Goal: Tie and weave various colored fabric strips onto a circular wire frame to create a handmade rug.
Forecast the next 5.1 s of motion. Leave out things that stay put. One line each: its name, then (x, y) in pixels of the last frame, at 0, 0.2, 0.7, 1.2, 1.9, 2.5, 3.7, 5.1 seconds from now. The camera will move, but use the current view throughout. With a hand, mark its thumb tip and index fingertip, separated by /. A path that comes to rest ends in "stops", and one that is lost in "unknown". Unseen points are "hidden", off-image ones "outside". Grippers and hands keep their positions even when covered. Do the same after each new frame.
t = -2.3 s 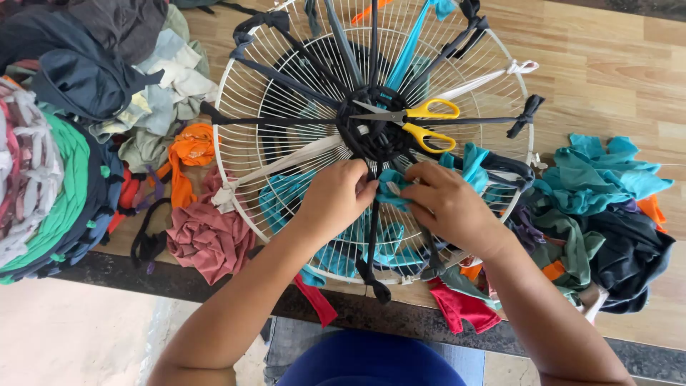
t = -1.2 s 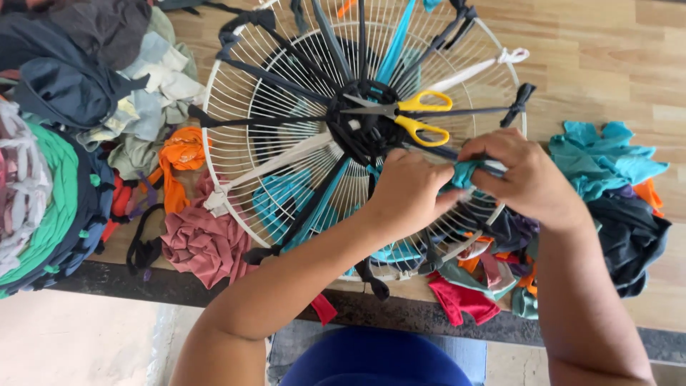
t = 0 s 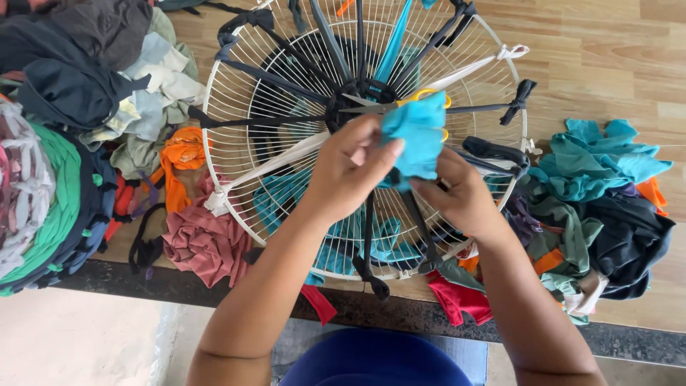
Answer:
turquoise fabric strip: (416, 137) (393, 142) (400, 164) (402, 170) (352, 199) (348, 192) (389, 230) (393, 220)
turquoise fabric strip: (595, 159) (595, 159) (582, 151) (572, 150) (439, 149) (399, 172) (426, 179) (428, 180)
left hand: (397, 147)/(405, 133) (368, 154)/(351, 140) (448, 206)/(443, 200) (446, 201)/(458, 162) (299, 148)/(313, 141) (294, 127)/(313, 132) (425, 184)/(421, 168) (394, 161)/(405, 159)
right hand: (413, 186)/(411, 170) (450, 160)/(446, 156) (569, 165)/(580, 156) (568, 177)/(566, 168) (501, 161)/(509, 146) (518, 174)/(517, 162) (445, 171)/(439, 163) (447, 192)/(445, 177)

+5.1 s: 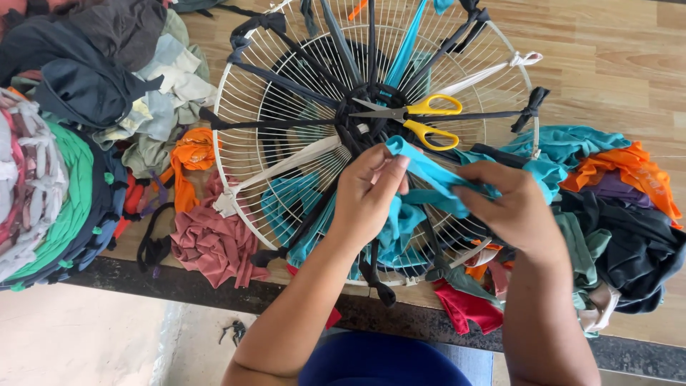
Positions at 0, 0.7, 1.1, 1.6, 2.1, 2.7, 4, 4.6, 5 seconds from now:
turquoise fabric strip: (402, 220) (429, 215) (432, 216) (437, 211) (438, 216) (438, 217) (417, 216) stops
turquoise fabric strip: (439, 180) (535, 174) (542, 173) (543, 175) (545, 177) (545, 178) (529, 184) stops
left hand: (405, 160)/(415, 159) (430, 187)/(415, 178) (426, 182)/(429, 163) (429, 180)/(430, 167) (441, 193)/(436, 183) (444, 198)/(438, 188) (416, 191)/(412, 183) (422, 193)/(416, 186) (416, 186)/(409, 178)
right hand: (457, 193)/(455, 178) (434, 182)/(444, 171) (443, 185)/(457, 177) (442, 174)/(453, 165) (456, 184)/(453, 159) (450, 182)/(458, 177) (429, 189)/(435, 180) stops

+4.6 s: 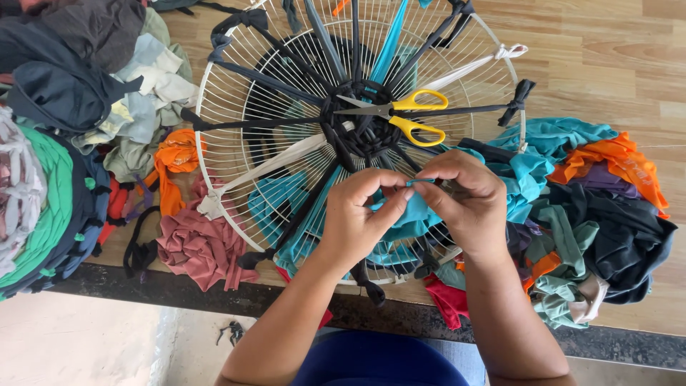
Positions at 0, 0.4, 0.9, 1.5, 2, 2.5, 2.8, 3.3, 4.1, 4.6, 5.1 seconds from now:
yellow-handled scissors: (391, 112) (391, 112) (391, 112) (391, 112) (390, 108) (391, 104) (381, 102) (411, 104) (456, 145) (408, 182) (405, 180)
turquoise fabric strip: (414, 217) (411, 216) (402, 217) (400, 216) (399, 207) (399, 207) (400, 207) (396, 208) (400, 215) (385, 209) (383, 211)
turquoise fabric strip: (521, 181) (520, 181) (517, 181) (508, 177) (527, 162) (526, 161) (525, 164) (520, 176) (518, 182) stops
left hand: (411, 193)/(404, 185) (404, 185)/(397, 178) (398, 183)/(392, 173) (402, 182)/(399, 174) (383, 169)/(385, 164) (388, 169)/(388, 164) (387, 168)/(387, 163) (381, 162)/(378, 155) (396, 181)/(392, 171) (376, 166)/(377, 158) (375, 170)/(378, 159)
right hand: (416, 188)/(424, 180) (417, 185)/(427, 177) (410, 187)/(412, 178) (410, 193)/(410, 187) (416, 131)/(414, 105) (412, 127)/(402, 93) (402, 123)/(394, 88) (398, 163)/(392, 108) (405, 178)/(426, 144) (411, 223)/(418, 163) (407, 225)/(414, 165)

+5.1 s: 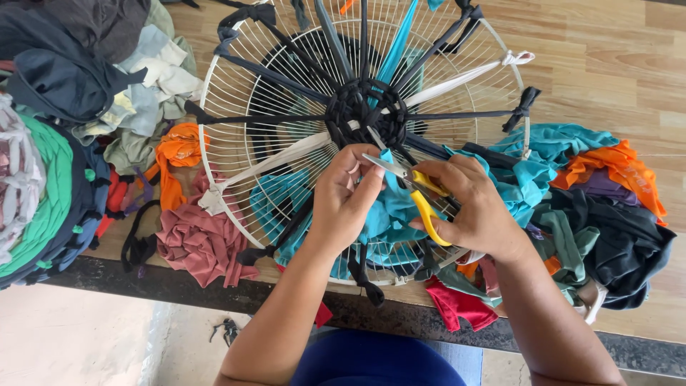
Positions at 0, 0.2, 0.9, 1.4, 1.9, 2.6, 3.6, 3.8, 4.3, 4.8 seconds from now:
yellow-handled scissors: (412, 180) (413, 181) (412, 182) (408, 181) (407, 179) (407, 174) (408, 127) stops
turquoise fabric strip: (388, 211) (388, 211) (386, 210) (382, 209) (383, 207) (384, 208) (422, 209) (410, 209) (412, 200) (368, 214)
turquoise fabric strip: (524, 186) (524, 186) (524, 187) (519, 186) (522, 184) (525, 184) (512, 182) (525, 183) (501, 194) (501, 194)
left hand: (380, 170)/(384, 159) (381, 169)/(384, 162) (377, 161)/(383, 156) (372, 155)/(375, 152) (373, 156)/(377, 155) (372, 160)/(375, 158) (409, 174)/(405, 165) (404, 177)/(400, 171) (328, 188)/(326, 185) (310, 152)/(304, 144)
right hand: (410, 225)/(420, 166) (414, 225)/(421, 169) (411, 219)/(424, 175) (411, 211)/(419, 175) (409, 214)/(421, 176) (411, 208)/(415, 165) (413, 217)/(411, 221) (422, 189)/(414, 177) (589, 94)/(568, 105) (443, 159)/(438, 145)

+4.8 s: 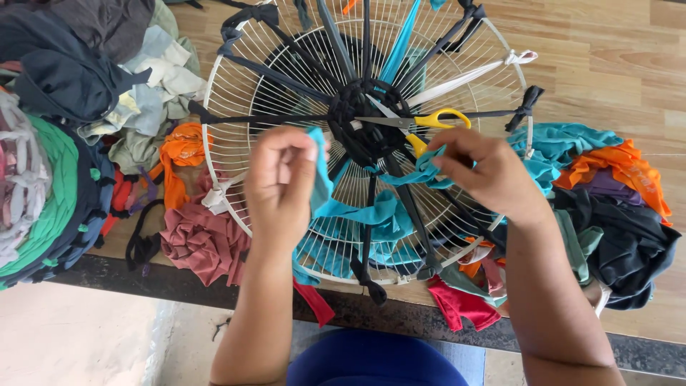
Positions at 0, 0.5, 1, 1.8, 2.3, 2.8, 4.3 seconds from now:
turquoise fabric strip: (370, 212) (443, 162) (411, 200) (390, 196) (410, 178) (411, 173) (429, 198)
turquoise fabric strip: (535, 169) (535, 169) (535, 169) (510, 184) (520, 184) (520, 183) (534, 172)
left hand: (312, 150)/(306, 141) (407, 168)/(411, 156) (414, 169)/(410, 160) (372, 175)/(373, 153) (403, 183)/(400, 172) (411, 185)/(405, 170) (430, 203)/(422, 191)
right hand: (444, 158)/(440, 144) (531, 142)/(539, 128) (421, 192)/(417, 155) (412, 183)/(414, 176) (423, 179)/(437, 166) (416, 177)/(420, 172) (428, 196)/(439, 187)

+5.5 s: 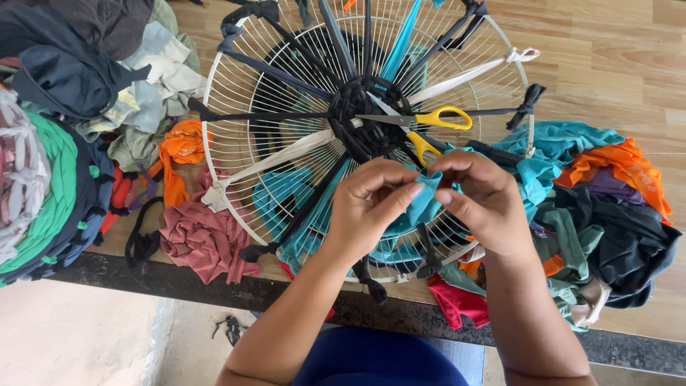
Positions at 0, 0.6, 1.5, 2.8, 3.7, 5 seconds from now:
turquoise fabric strip: (424, 200) (422, 203) (408, 204) (403, 203) (414, 201) (421, 203)
turquoise fabric strip: (535, 177) (534, 178) (525, 180) (511, 181) (524, 181) (534, 178)
left hand: (417, 188)/(416, 183) (419, 190)/(414, 175) (403, 185)/(398, 174) (399, 180)/(399, 167) (409, 186)/(405, 174) (418, 190)/(418, 179)
right hand: (438, 196)/(438, 172) (430, 185)/(432, 180) (415, 187)/(428, 176) (406, 189)/(410, 163) (420, 189)/(425, 174) (433, 193)/(432, 183)

